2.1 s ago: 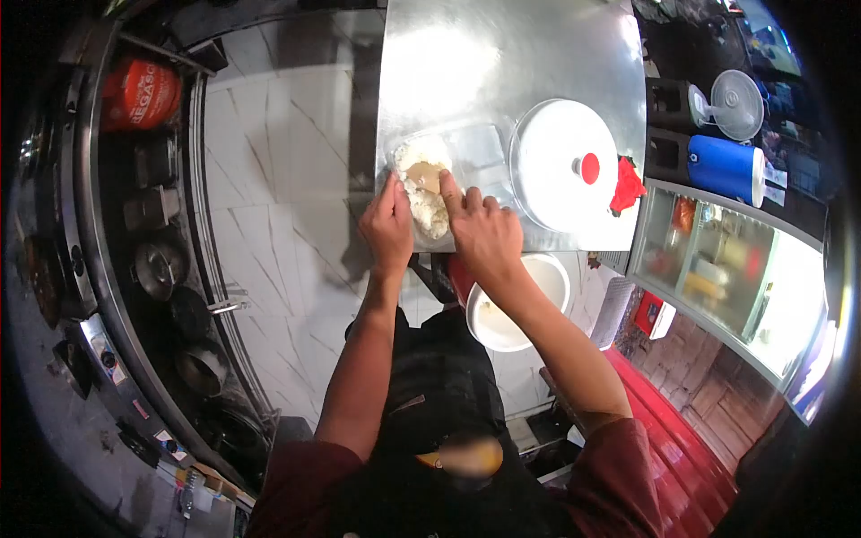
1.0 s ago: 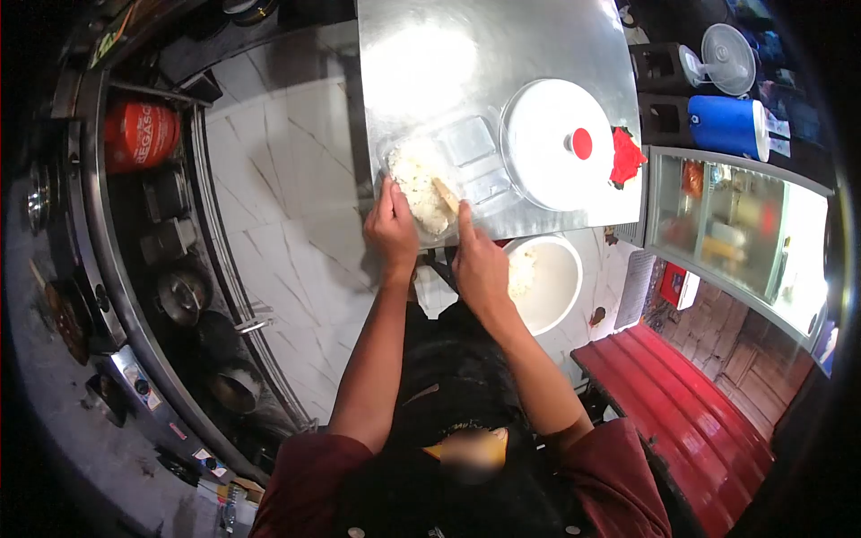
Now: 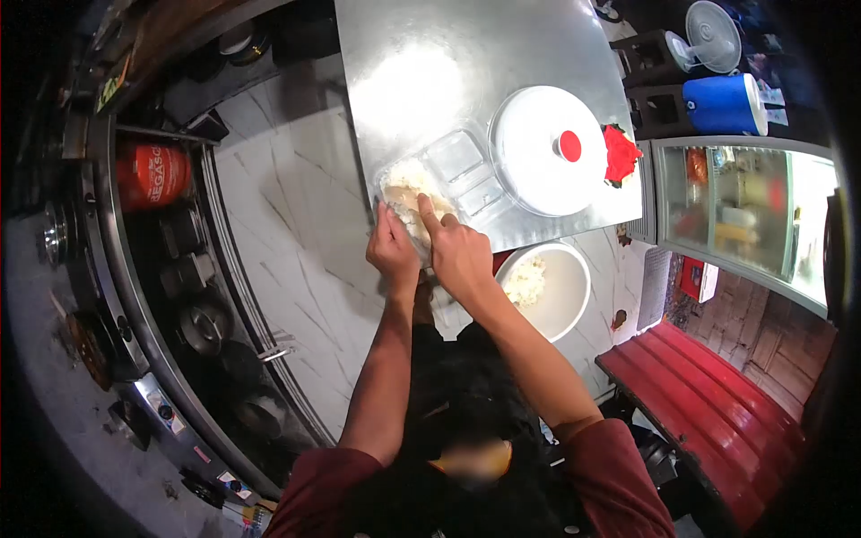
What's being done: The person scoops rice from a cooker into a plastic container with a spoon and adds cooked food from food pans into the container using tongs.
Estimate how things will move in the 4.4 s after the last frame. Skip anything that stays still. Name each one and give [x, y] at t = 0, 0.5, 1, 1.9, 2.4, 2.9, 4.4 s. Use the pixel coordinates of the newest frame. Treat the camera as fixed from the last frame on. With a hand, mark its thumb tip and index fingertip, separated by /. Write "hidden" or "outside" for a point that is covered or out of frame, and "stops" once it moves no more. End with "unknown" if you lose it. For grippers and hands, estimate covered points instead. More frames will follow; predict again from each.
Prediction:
clear plastic compartment container: [437, 190] [439, 193] [439, 196] [434, 193] [392, 212] [271, 187] [160, 37]
beige rice paddle: [408, 199] [424, 195] [444, 245] [563, 305] hidden hidden hidden
white round lid with red knob: [548, 151] [548, 151] [548, 151] [557, 154] [580, 247] [542, 295] hidden
left hand: [393, 212]/[386, 201] [395, 213]/[386, 202] [397, 210]/[388, 199] [405, 159]/[392, 172] [337, 197]/[357, 202] [214, 189]/[248, 194] [139, 33]/[147, 39]
right hand: [446, 239]/[432, 192] [456, 240]/[448, 195] [479, 281]/[467, 236] [583, 225]/[601, 200] [601, 270]/[615, 254] [555, 291]/[575, 288] outside

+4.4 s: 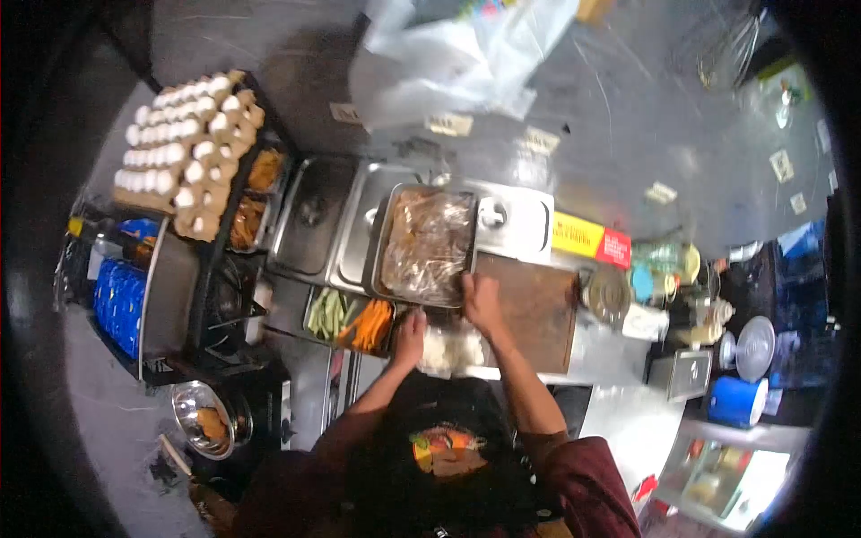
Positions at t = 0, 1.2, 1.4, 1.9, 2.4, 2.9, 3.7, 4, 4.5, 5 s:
clear plastic compartment container: [452, 344] [457, 322] stops
metal tray covered in plastic wrap: [426, 246] [583, 364] [558, 344] [537, 330] stops
rectangular steel pan lid: [498, 218] [503, 218] [493, 216] [602, 292] [614, 289] [625, 330] stops
rectangular steel pan lid: [366, 222] [366, 222] [366, 222] [366, 222] [366, 222] [362, 224] [506, 252] [593, 287] [624, 284] [618, 282]
clear plastic glove: hidden hidden hidden hidden hidden hidden [672, 256] [681, 258] [722, 278] [693, 312]
left hand: [427, 314]/[424, 315] [503, 215]/[506, 204] [494, 222]/[494, 213] [617, 296]/[619, 287] [613, 290]/[618, 270] [390, 230]/[385, 224] [580, 287]/[577, 274] [635, 298]/[635, 291] [685, 285]/[683, 264] [694, 297]/[691, 293]
right hand: [466, 277]/[466, 283] [600, 395]/[592, 397] [582, 374]/[579, 378] [591, 360]/[584, 368] [631, 320]/[641, 311] [592, 338]/[601, 328] [681, 263]/[679, 254] [690, 263]/[689, 255] [737, 280]/[732, 278] [707, 305]/[706, 299]

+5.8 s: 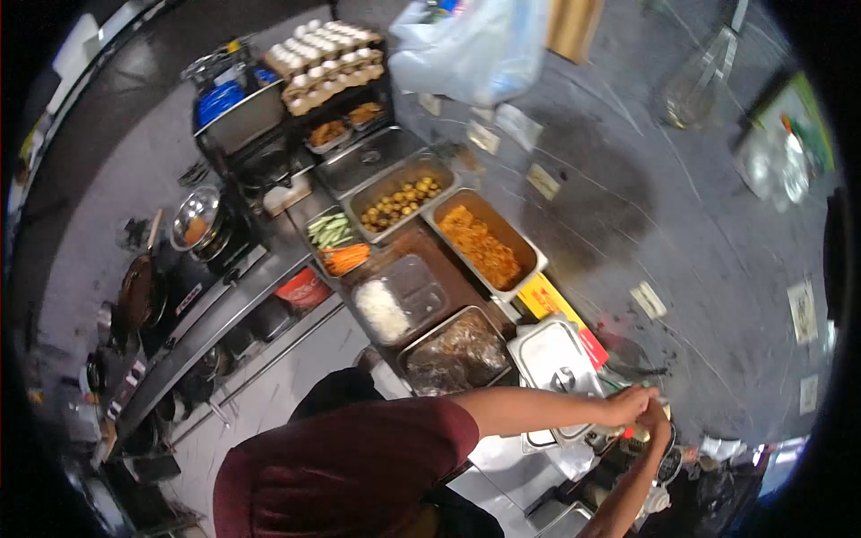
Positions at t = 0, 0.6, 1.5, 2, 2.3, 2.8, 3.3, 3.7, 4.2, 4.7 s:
metal tongs with black tips: hidden hidden [294, 199] [429, 201] [412, 197] [419, 214] [409, 236] [402, 295] [426, 236] [414, 184]
left hand: [644, 406]/[655, 398] [319, 269]/[322, 263] [303, 264]/[312, 266] [305, 212]/[318, 215] [212, 158]/[241, 174] [188, 146]/[207, 146] [241, 170]/[251, 194] [335, 278]/[330, 290] [287, 298]/[284, 311] [272, 330]/[273, 339]
right hand: [633, 412]/[635, 404] [436, 279]/[443, 271] [314, 221]/[346, 192] [447, 207]/[452, 203] [423, 206]/[434, 201] [427, 227]/[437, 225] [400, 264]/[421, 272] [393, 324]/[416, 329] [420, 269]/[452, 264] [428, 184]/[434, 178]

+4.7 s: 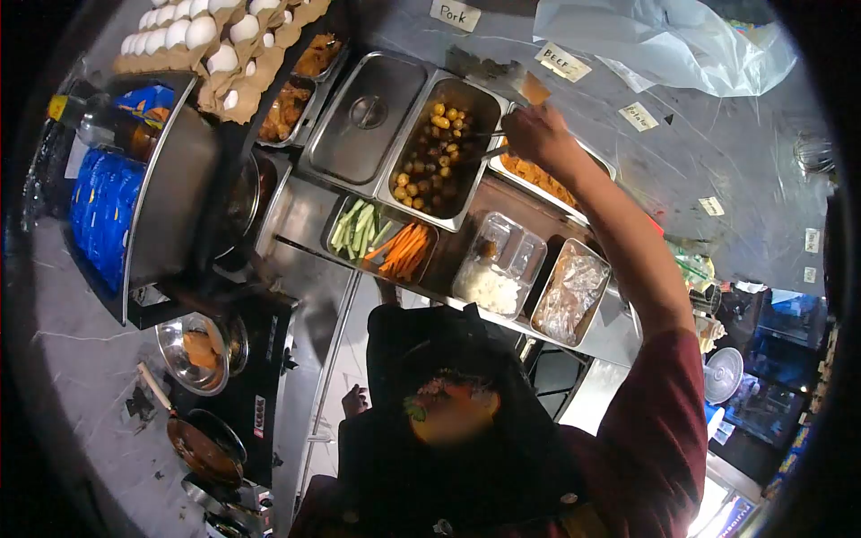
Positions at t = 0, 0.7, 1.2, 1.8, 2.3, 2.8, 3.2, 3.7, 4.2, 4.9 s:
metal tongs with black tips: [487, 144] [476, 149] [499, 153] [544, 276] [560, 207] [481, 156] [500, 165] [545, 276] [552, 274] [567, 180]
left hand: [353, 366]/[360, 372] [348, 358]/[357, 365] [349, 353]/[359, 359] [355, 352]/[361, 355] [305, 498]/[289, 403] unknown
right hand: [511, 141]/[516, 131] [511, 155]/[513, 151] [532, 175]/[533, 160] [570, 311]/[576, 291] [596, 245]/[601, 219] [510, 164]/[515, 161] [532, 183]/[532, 168] [562, 319]/[572, 300] [565, 330]/[583, 311] [598, 210]/[597, 210]

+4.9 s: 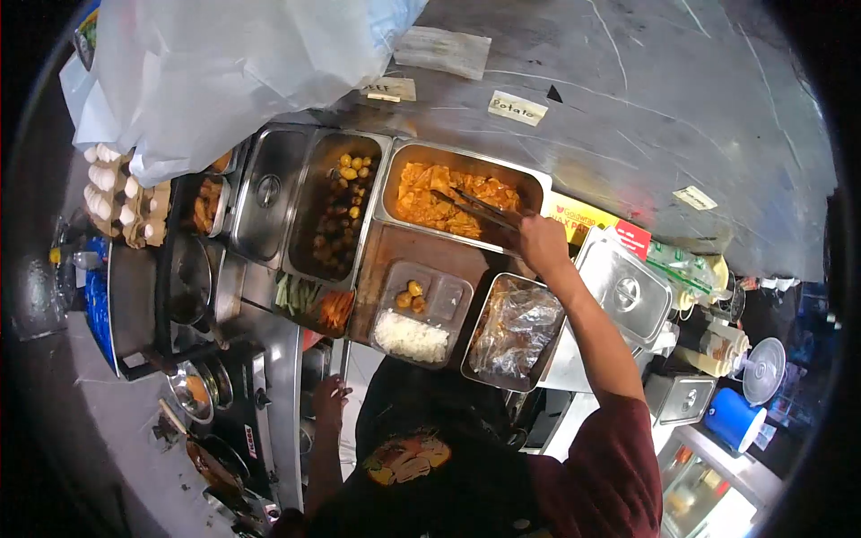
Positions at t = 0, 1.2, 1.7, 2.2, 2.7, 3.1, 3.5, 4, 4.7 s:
metal tongs with black tips: [479, 208] [482, 247] [436, 332] [430, 341] [428, 322] [427, 313] [445, 318] [484, 255] [439, 327]
portion of orange kimchi: hidden [440, 210] [396, 289] [391, 290] [395, 286] [399, 288] [404, 289] [404, 289] [404, 282]
left hand: [336, 379]/[341, 375] [340, 392]/[346, 390] [340, 383]/[347, 382] [331, 378]/[338, 376] [334, 384]/[341, 383] [336, 390]/[342, 389] [332, 380]/[339, 379] [345, 340]/[350, 340] [381, 298]/[377, 291]
right hand: [526, 235]/[527, 235] [514, 289]/[526, 269] [461, 373]/[474, 356] [450, 388]/[469, 362] [451, 361]/[466, 339] [451, 348]/[463, 330] [477, 372]/[493, 352] [508, 314]/[525, 288] [472, 369]/[479, 350]

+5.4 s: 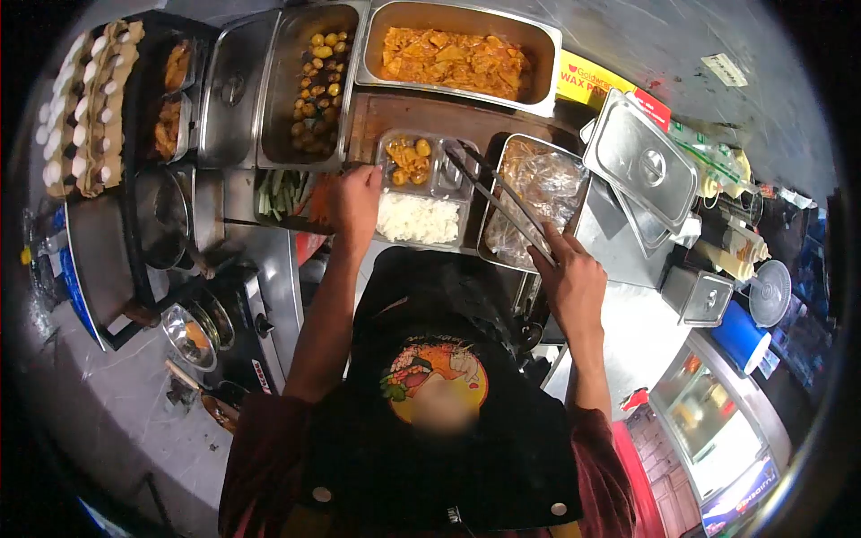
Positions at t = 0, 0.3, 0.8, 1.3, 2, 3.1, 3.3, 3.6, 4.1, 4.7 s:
metal tongs with black tips: [499, 200] [500, 202] [506, 203] [504, 231] [507, 239] [479, 213] [490, 262] [477, 275] [453, 212] [462, 205]
left hand: [381, 169]/[378, 176] [371, 174]/[369, 174] [296, 231]/[294, 225] [341, 336]/[338, 341] [368, 198]/[371, 185] [346, 254]/[344, 251] [348, 245]/[347, 238] [365, 209]/[364, 201] [339, 264]/[336, 256] [364, 330]/[366, 329]
right hand: [539, 252]/[551, 225] [538, 255]/[550, 228] [546, 253]/[556, 225] [553, 274]/[558, 246] [555, 279]/[556, 254] [532, 244]/[536, 238] [534, 322]/[543, 295] [507, 336]/[522, 312] [501, 213]/[511, 218] [521, 199]/[524, 202]

